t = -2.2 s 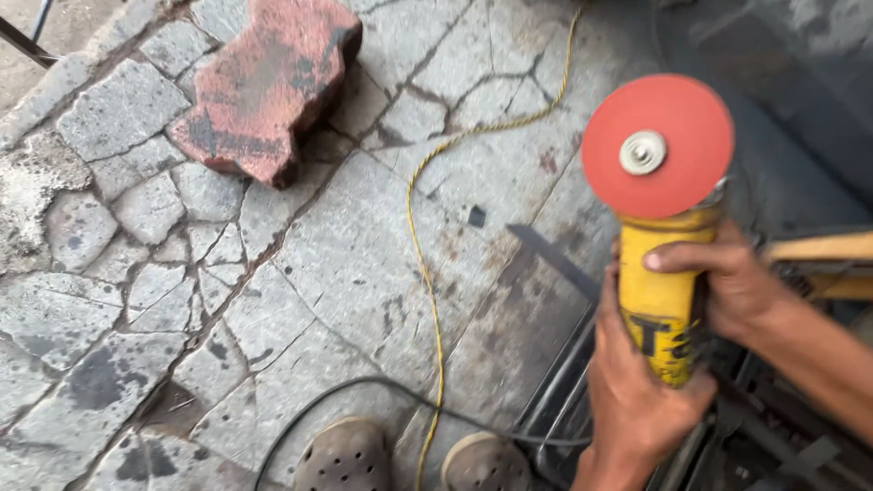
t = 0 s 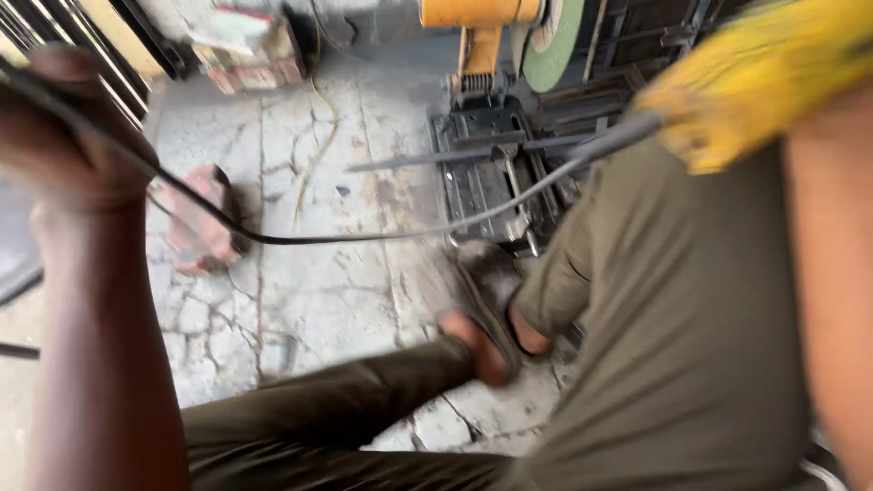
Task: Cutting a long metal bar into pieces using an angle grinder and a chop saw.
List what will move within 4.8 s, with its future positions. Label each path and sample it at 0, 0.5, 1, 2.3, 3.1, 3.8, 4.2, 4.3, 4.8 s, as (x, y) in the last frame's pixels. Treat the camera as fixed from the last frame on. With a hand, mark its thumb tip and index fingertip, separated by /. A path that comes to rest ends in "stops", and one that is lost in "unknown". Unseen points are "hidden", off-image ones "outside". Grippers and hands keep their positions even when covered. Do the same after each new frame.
yellow angle grinder with red disc and black cord: (777, 75) hidden hidden (769, 58) (772, 78) stops
left hand: (69, 141)/(53, 148) (350, 189)/(351, 186) (535, 155)/(547, 140) (842, 64)/(759, 69) (845, 63)/(782, 89) (844, 63)/(786, 85) (843, 64)/(792, 80) (842, 65)/(793, 80) (842, 66)/(792, 88)

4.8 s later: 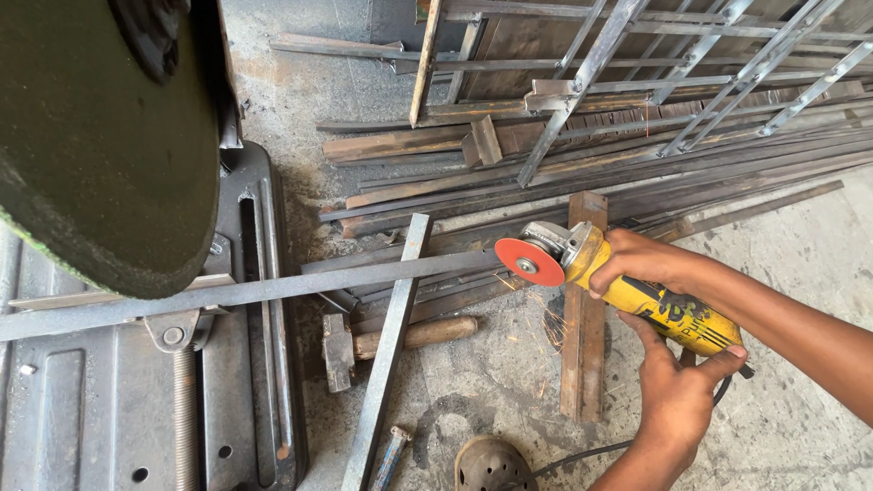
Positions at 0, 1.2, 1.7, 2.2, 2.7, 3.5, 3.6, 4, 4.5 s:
yellow angle grinder with red disc and black cord: (625, 286) (622, 285) (623, 283) (613, 270) (599, 258) stops
left hand: (742, 354)/(653, 309) (736, 352)/(646, 307) (735, 349)/(640, 307) (735, 341)/(621, 291) (718, 320)/(613, 277) (716, 319)/(614, 278) (716, 319)/(615, 276) (713, 319)/(611, 282) (716, 320)/(614, 284)
right hand: (598, 292)/(590, 285) (598, 293)/(587, 282) (599, 291)/(586, 279) (587, 273)/(577, 263) (569, 262)/(568, 257) stops

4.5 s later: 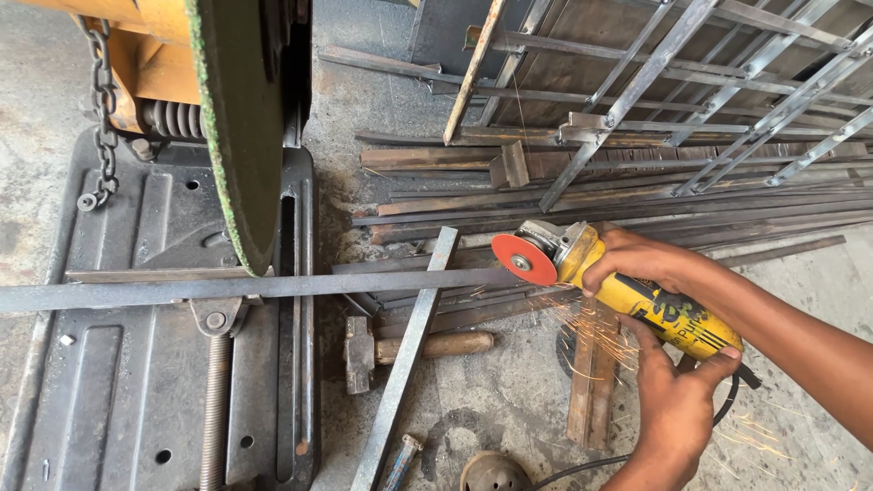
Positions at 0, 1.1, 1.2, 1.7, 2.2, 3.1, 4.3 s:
left hand: (736, 353)/(634, 313) (731, 351)/(642, 314) (730, 351)/(641, 315) (730, 355)/(650, 315) (734, 357)/(655, 311) (721, 355)/(645, 320) (712, 348)/(634, 316)

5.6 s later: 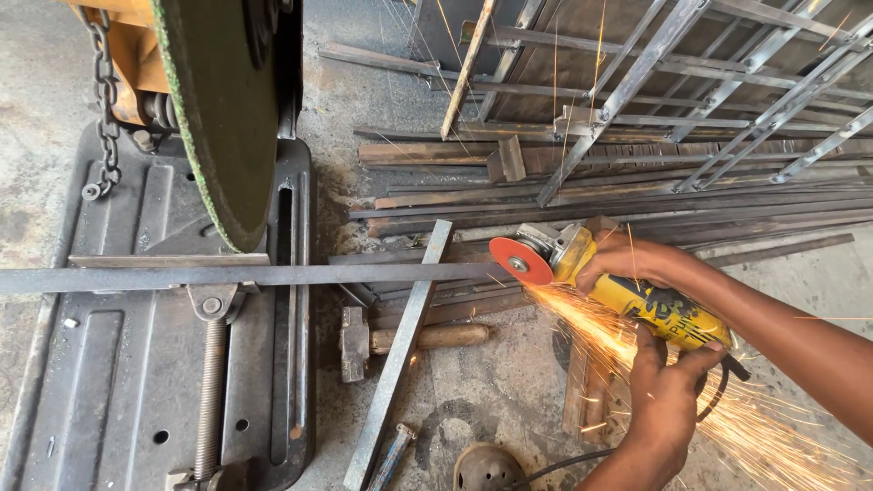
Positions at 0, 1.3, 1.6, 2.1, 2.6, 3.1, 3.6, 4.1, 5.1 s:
left hand: (717, 347)/(680, 315) (725, 349)/(647, 316) (731, 351)/(676, 314) (725, 351)/(662, 312) (726, 350)/(672, 306) (725, 347)/(672, 311) (728, 348)/(689, 312) (731, 348)/(691, 313) (732, 342)/(706, 320)

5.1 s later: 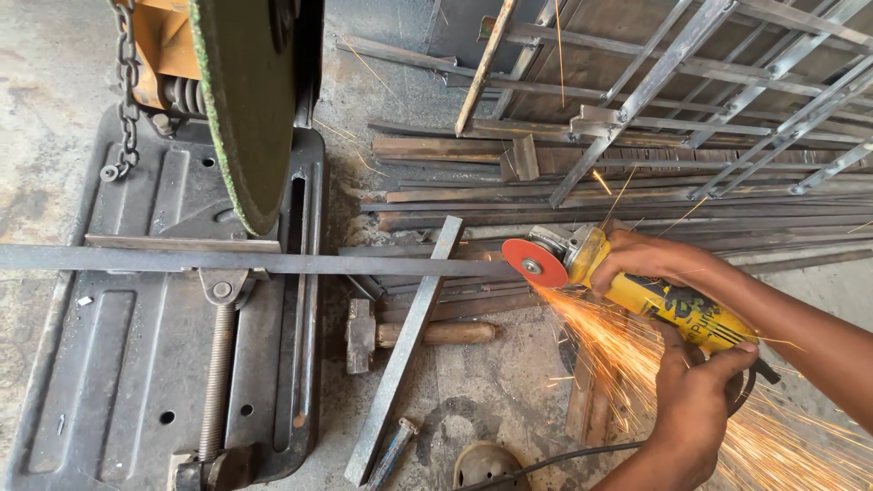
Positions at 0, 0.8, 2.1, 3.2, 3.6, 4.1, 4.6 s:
left hand: (751, 348)/(723, 325) (768, 359)/(690, 307) (747, 357)/(683, 321) (733, 358)/(682, 315) (737, 360)/(678, 318) (758, 381)/(652, 325) (748, 373)/(664, 326)

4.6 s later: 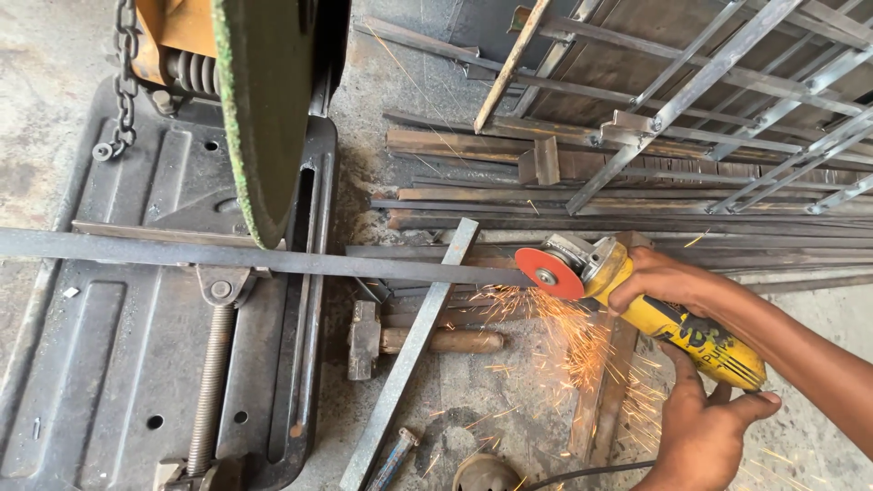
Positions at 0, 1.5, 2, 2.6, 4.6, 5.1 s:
yellow angle grinder with red disc and black cord: (644, 311) (641, 306) (641, 355) (594, 389) (559, 392) (557, 393)
left hand: (773, 399)/(681, 343) (753, 377)/(689, 323) (770, 489)/(657, 395) outside/(585, 416) unknown
right hand: (619, 311)/(607, 297) (615, 306)/(611, 299) (608, 335)/(603, 336) (583, 359)/(558, 370) (570, 376)/(525, 369) (569, 377)/(520, 367)

